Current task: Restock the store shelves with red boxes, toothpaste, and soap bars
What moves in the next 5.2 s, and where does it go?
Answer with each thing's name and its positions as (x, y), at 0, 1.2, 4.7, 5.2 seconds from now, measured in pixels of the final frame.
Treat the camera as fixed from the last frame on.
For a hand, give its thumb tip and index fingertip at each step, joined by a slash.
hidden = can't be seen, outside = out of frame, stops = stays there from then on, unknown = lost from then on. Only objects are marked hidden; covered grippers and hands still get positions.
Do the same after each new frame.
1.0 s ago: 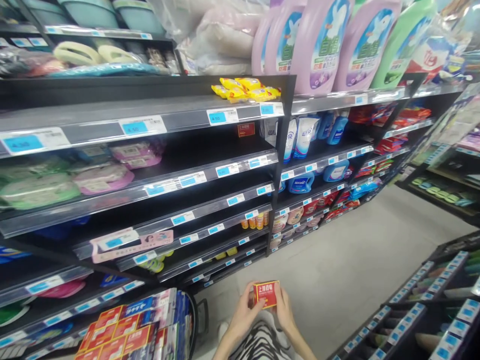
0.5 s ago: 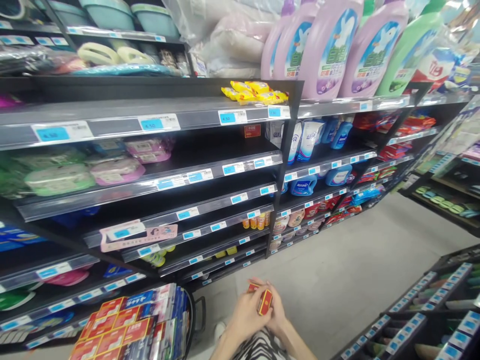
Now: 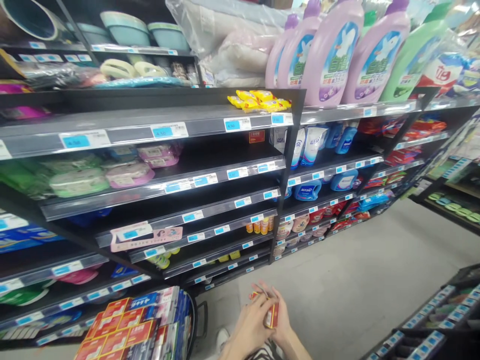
red soap box: (271, 313) (266, 291) hidden (246, 142)
left hand: (269, 330)/(278, 303) (259, 285)/(260, 290) (262, 133)/(254, 145) unknown
right hand: (270, 288)/(260, 284) (275, 286)/(267, 301) (279, 242)/(279, 247) (257, 319)/(260, 321)

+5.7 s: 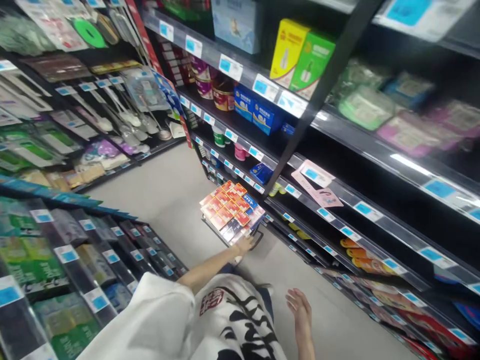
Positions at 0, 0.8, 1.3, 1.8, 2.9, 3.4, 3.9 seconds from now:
red soap box: hidden hidden (250, 273) (254, 279) (250, 277) (260, 274) (271, 282)
right hand: (294, 287)/(293, 287) (265, 281)/(264, 281) (248, 266)/(253, 261) (255, 280)/(257, 279) (253, 279)/(254, 277) (274, 277)/(258, 278) (285, 293)/(274, 285)

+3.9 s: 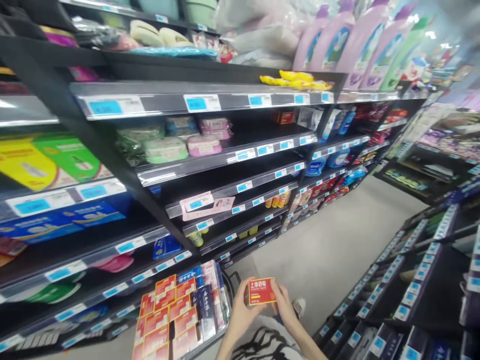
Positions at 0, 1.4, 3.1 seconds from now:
red soap box: (262, 291) (256, 296) (284, 189)
left hand: (263, 305)/(254, 279) (252, 297)/(261, 297) (281, 194)/(273, 189)
right hand: (270, 280)/(266, 288) (265, 282)/(258, 281) (331, 231)/(323, 232)

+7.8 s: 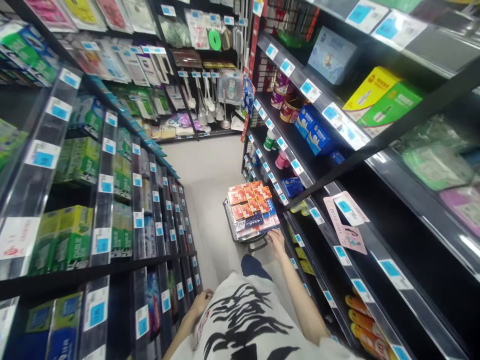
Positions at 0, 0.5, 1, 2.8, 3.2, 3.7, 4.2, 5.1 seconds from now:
red soap box: hidden (269, 204) (271, 204) (275, 310) outside outside outside outside
left hand: (209, 296)/(213, 296) (223, 279)/(227, 279) (223, 263)/(226, 264) (266, 310)/(266, 284) outside/(290, 335) outside outside outside/(302, 345)
right hand: (269, 233)/(272, 231) (262, 213)/(270, 207) (266, 211)/(266, 214) (298, 326)/(285, 310) outside outside outside outside

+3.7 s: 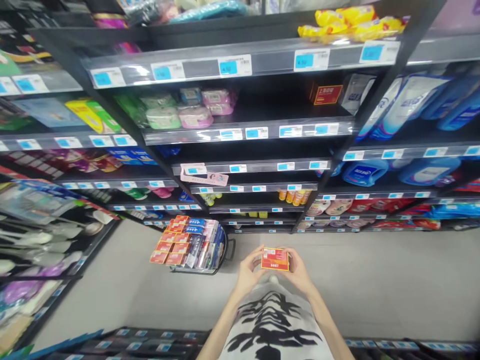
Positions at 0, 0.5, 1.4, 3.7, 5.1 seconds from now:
red soap box: (275, 259) (271, 263) (259, 258) (334, 98) (330, 98)
left hand: (270, 268)/(266, 253) (264, 262)/(268, 259) (255, 255)/(255, 245) (332, 97)/(335, 90) unknown
right hand: (277, 270)/(282, 254) (273, 272)/(276, 263) (277, 259)/(279, 261) unknown

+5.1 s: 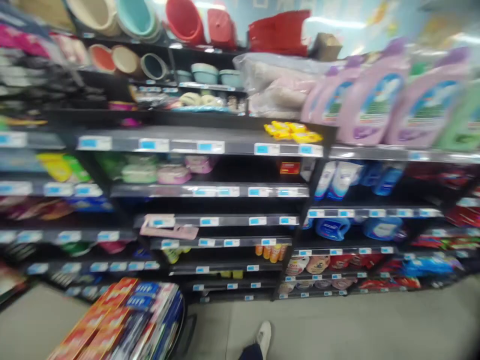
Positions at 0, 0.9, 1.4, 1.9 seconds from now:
red soap box: (90, 357) (90, 357) (86, 359) outside

